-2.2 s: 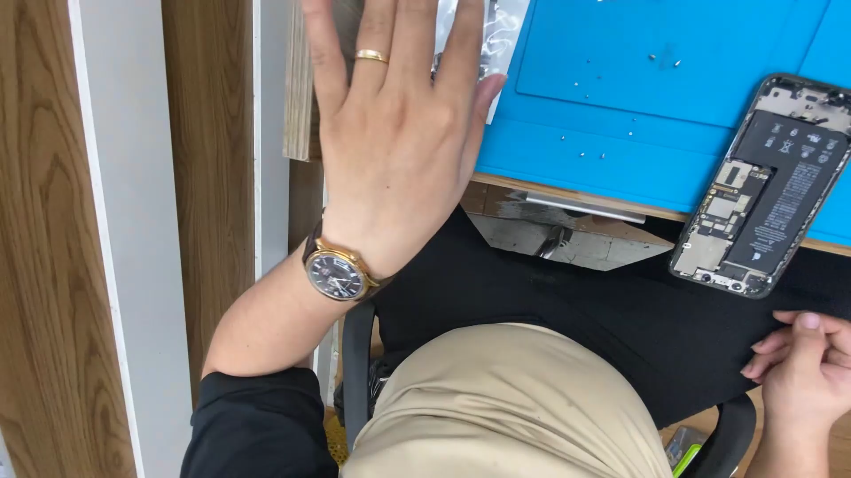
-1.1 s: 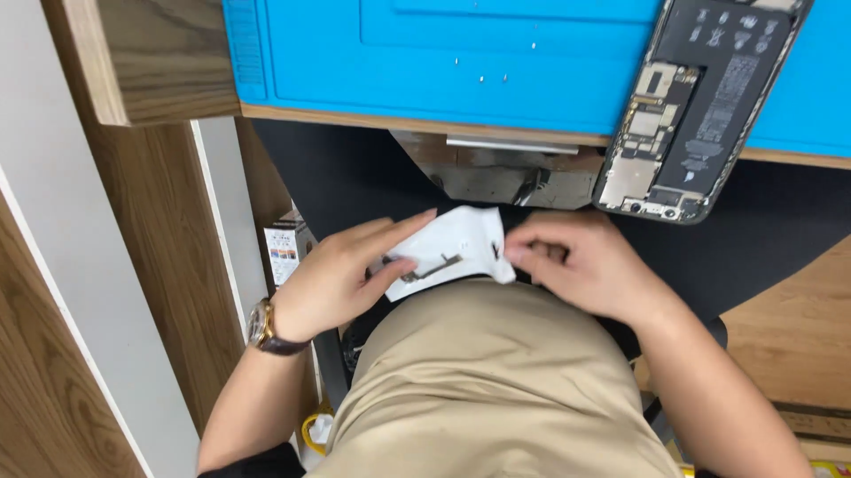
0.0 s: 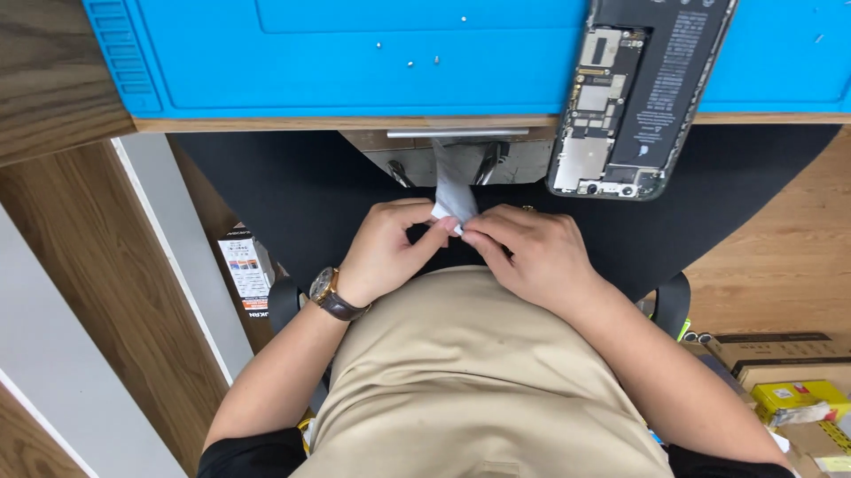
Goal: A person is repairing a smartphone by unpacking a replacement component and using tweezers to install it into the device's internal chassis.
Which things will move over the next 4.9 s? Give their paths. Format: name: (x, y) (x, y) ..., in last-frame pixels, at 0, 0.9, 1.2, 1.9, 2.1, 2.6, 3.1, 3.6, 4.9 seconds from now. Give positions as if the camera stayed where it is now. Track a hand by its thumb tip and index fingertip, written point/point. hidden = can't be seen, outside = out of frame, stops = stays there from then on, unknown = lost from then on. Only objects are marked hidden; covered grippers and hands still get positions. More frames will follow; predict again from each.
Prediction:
white and clear plastic pouch: (453, 190) (478, 202) (469, 189) (404, 214) (383, 222) (324, 245) (114, 456) outside (219, 289)
black replacement flex cable with circuit board: hidden hidden hidden hidden hidden (275, 240) (112, 471) outside (207, 315)
left hand: (453, 219)/(447, 241) (467, 217)/(456, 237) (446, 207)/(431, 220) (453, 185)/(440, 199) (454, 183)/(443, 196) (156, 306)/(220, 195) outside/(54, 459) outside/(180, 440) (261, 314)/(232, 272)
right hand: (471, 229)/(467, 230) (477, 221)/(494, 236) (495, 199)/(503, 189) (477, 173)/(479, 172) (475, 183)/(473, 179) (390, 277)/(360, 250) (173, 428)/(159, 413) outside (215, 312)/(210, 295)

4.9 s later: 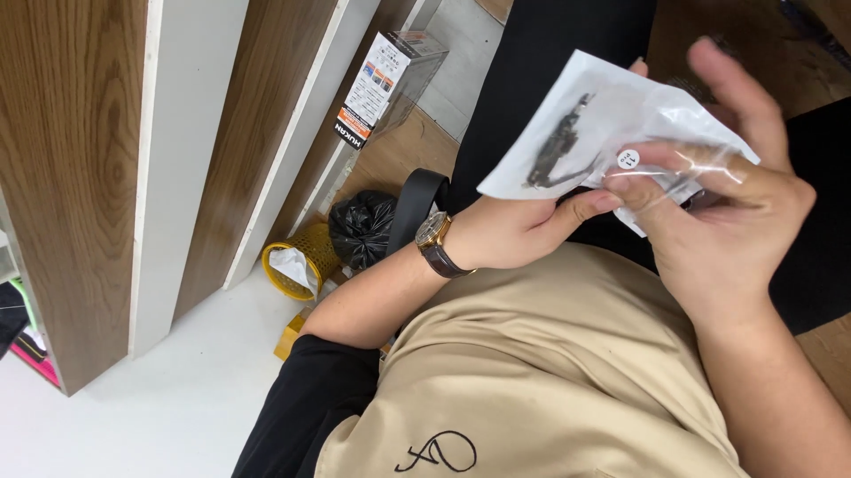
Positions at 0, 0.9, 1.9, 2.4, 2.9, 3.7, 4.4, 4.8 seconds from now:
white and clear plastic pouch: (612, 135) (584, 113) (595, 111) (562, 106) (557, 96) (578, 113) (571, 113) (555, 108)
black replacement flex cable with circuit board: (556, 149) (532, 111) (548, 115) (550, 130) (556, 130) (563, 129) (572, 132) (554, 130)
left hand: (612, 202)/(634, 127) (564, 167)/(599, 145) (504, 100)/(480, 145) (457, 91)/(488, 122) (460, 97)/(452, 145) (536, 118)/(527, 109) (520, 110)/(510, 122) (507, 112)/(500, 99)
right hand: (610, 164)/(638, 142) (604, 150)/(621, 147) (594, 159)/(617, 155) (628, 170)/(647, 154) (629, 160)/(649, 156) (631, 154)/(654, 138) (677, 160)/(672, 147) (651, 159)/(647, 144)

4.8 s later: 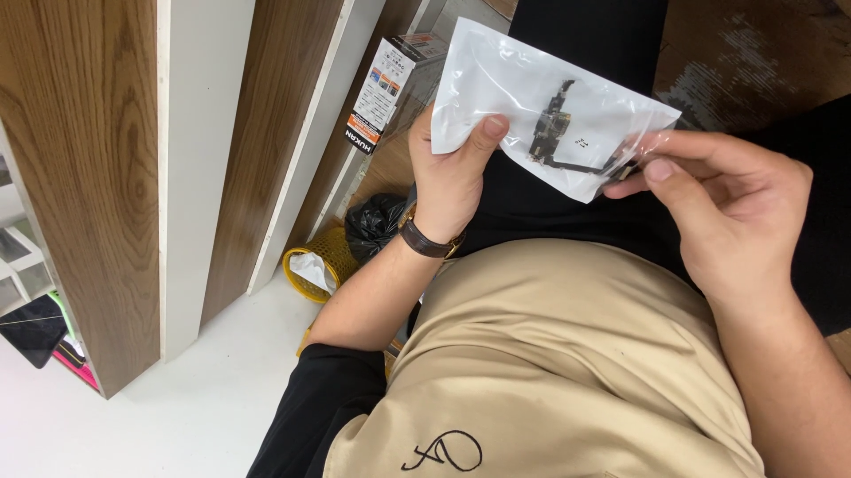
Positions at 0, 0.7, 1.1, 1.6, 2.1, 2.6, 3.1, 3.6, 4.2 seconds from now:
white and clear plastic pouch: (548, 112) (496, 114) (480, 122) (374, 168) (239, 226) (201, 253) (205, 246) (247, 225) (255, 225)
black replacement flex cable with circuit board: (549, 133) (509, 140) (505, 152) (447, 182) (376, 260) (314, 304) (312, 286) (337, 284) (353, 286)
left hand: (498, 118)/(493, 104) (456, 179)/(551, 114) (465, 195)/(548, 87) (359, 238)/(435, 119) (205, 276)/(280, 166) (167, 261)/(201, 214) (178, 245)/(200, 214) (207, 220)/(255, 186) (215, 219)/(270, 190)
right hand: (650, 159)/(645, 144) (588, 196)/(589, 167) (563, 207)/(560, 191) (511, 223)/(510, 215) (422, 262)/(425, 268) (345, 324)/(354, 324) (341, 297)/(337, 296) (359, 271)/(352, 268) (369, 260)/(363, 254)

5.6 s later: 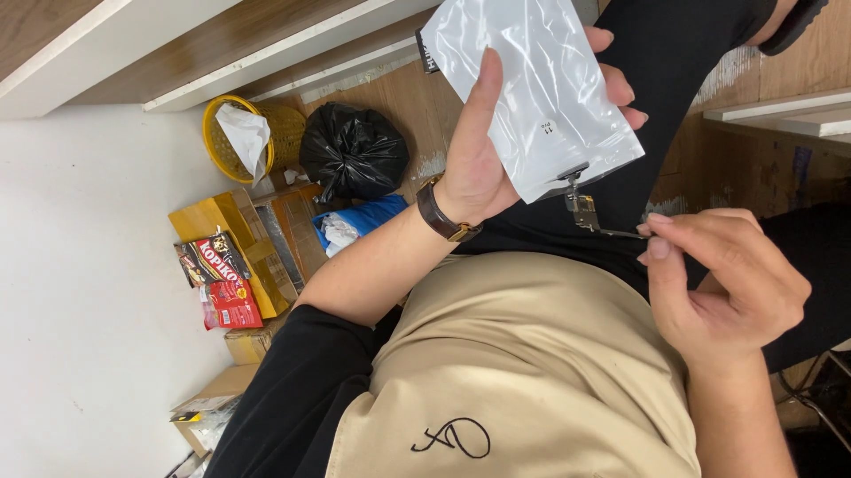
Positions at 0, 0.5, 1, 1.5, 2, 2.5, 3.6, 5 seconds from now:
white and clear plastic pouch: (532, 82) (583, 91) (591, 106) (596, 118) (593, 116) (586, 113) hidden hidden
black replacement flex cable with circuit board: (582, 211) (633, 208) (634, 217) (633, 235) (635, 244) (630, 256) (628, 246) outside
left hand: (487, 57)/(604, 44) (590, 97)/(636, 58) (603, 116)/(608, 84) (605, 118)/(608, 89) (600, 116)/(606, 89) (587, 105)/(593, 74) (595, 121)/(616, 129) outside
right hand: (661, 222)/(658, 225) (703, 210)/(714, 216) (704, 211)/(714, 209) (709, 222)/(717, 219) (714, 229)/(720, 223) (706, 242)/(714, 233) (712, 246)/(715, 238) outside

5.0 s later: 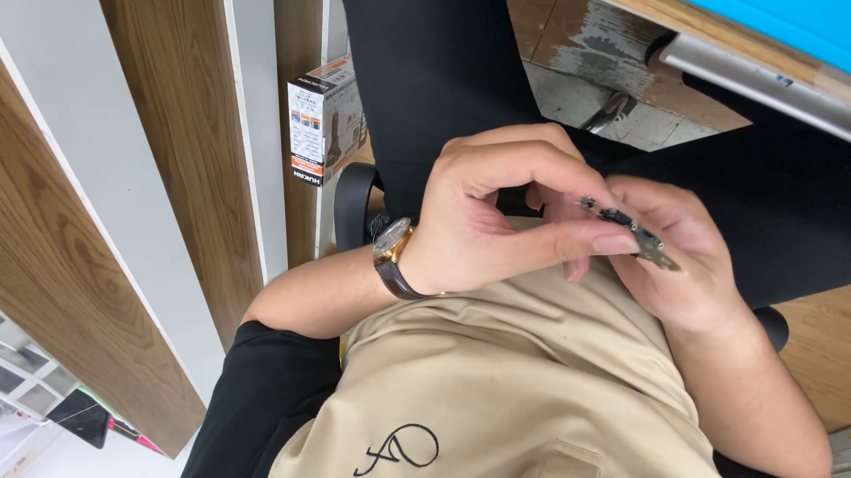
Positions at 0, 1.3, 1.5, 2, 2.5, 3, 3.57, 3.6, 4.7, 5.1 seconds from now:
black replacement flex cable with circuit board: (636, 235) (541, 258) (535, 260) (531, 268) (532, 266) (548, 264) (559, 260) (561, 259) outside outside
left hand: (623, 239)/(609, 211) (487, 256)/(534, 245) (507, 267)/(525, 250) (484, 261)/(521, 259) (512, 281)/(514, 234) (519, 304)/(533, 231) (515, 251)/(526, 226) (515, 252)/(526, 227) outside outside
right hand: (611, 228)/(572, 237) (577, 235)/(559, 266) (574, 237)/(566, 271) (572, 242)/(548, 259) (591, 266)/(595, 264) (608, 276)/(606, 273) (621, 272)/(630, 267) (621, 271)/(624, 268) outside outside

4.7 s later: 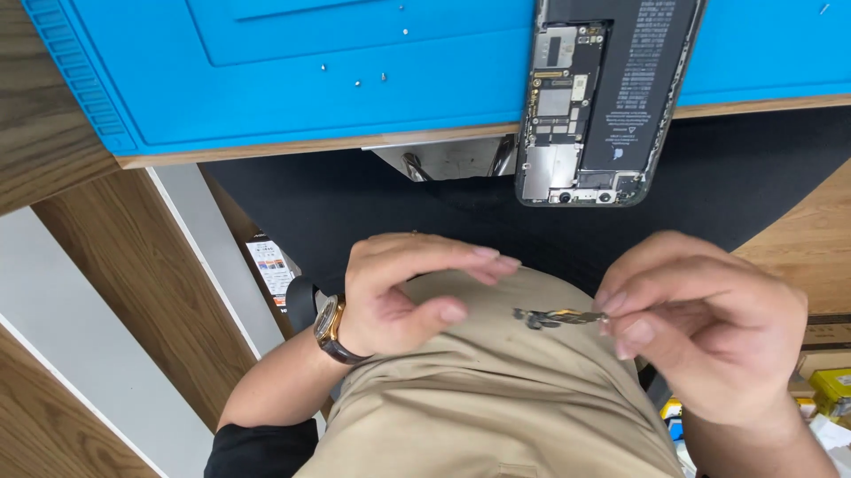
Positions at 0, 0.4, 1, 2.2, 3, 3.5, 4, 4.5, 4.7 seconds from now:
black replacement flex cable with circuit board: (558, 319) (587, 292) (518, 312) (480, 325) (454, 305) (423, 286) (99, 130) (105, 103) (112, 91)
left hand: (466, 308)/(492, 257) (470, 244)/(484, 227) (493, 331)/(494, 298) (470, 348)/(466, 278) (433, 324)/(434, 315) (388, 302)/(396, 294) (44, 135)/(83, 144) (53, 96)/(78, 110) (53, 86)/(74, 92)
right hand: (619, 322)/(617, 307) (653, 282)/(630, 271) (584, 308)/(573, 295) (520, 304)/(507, 313) (498, 327)/(490, 316) (485, 341)/(481, 318) (616, 246)/(588, 291) (623, 227)/(579, 195) (621, 228)/(587, 194)

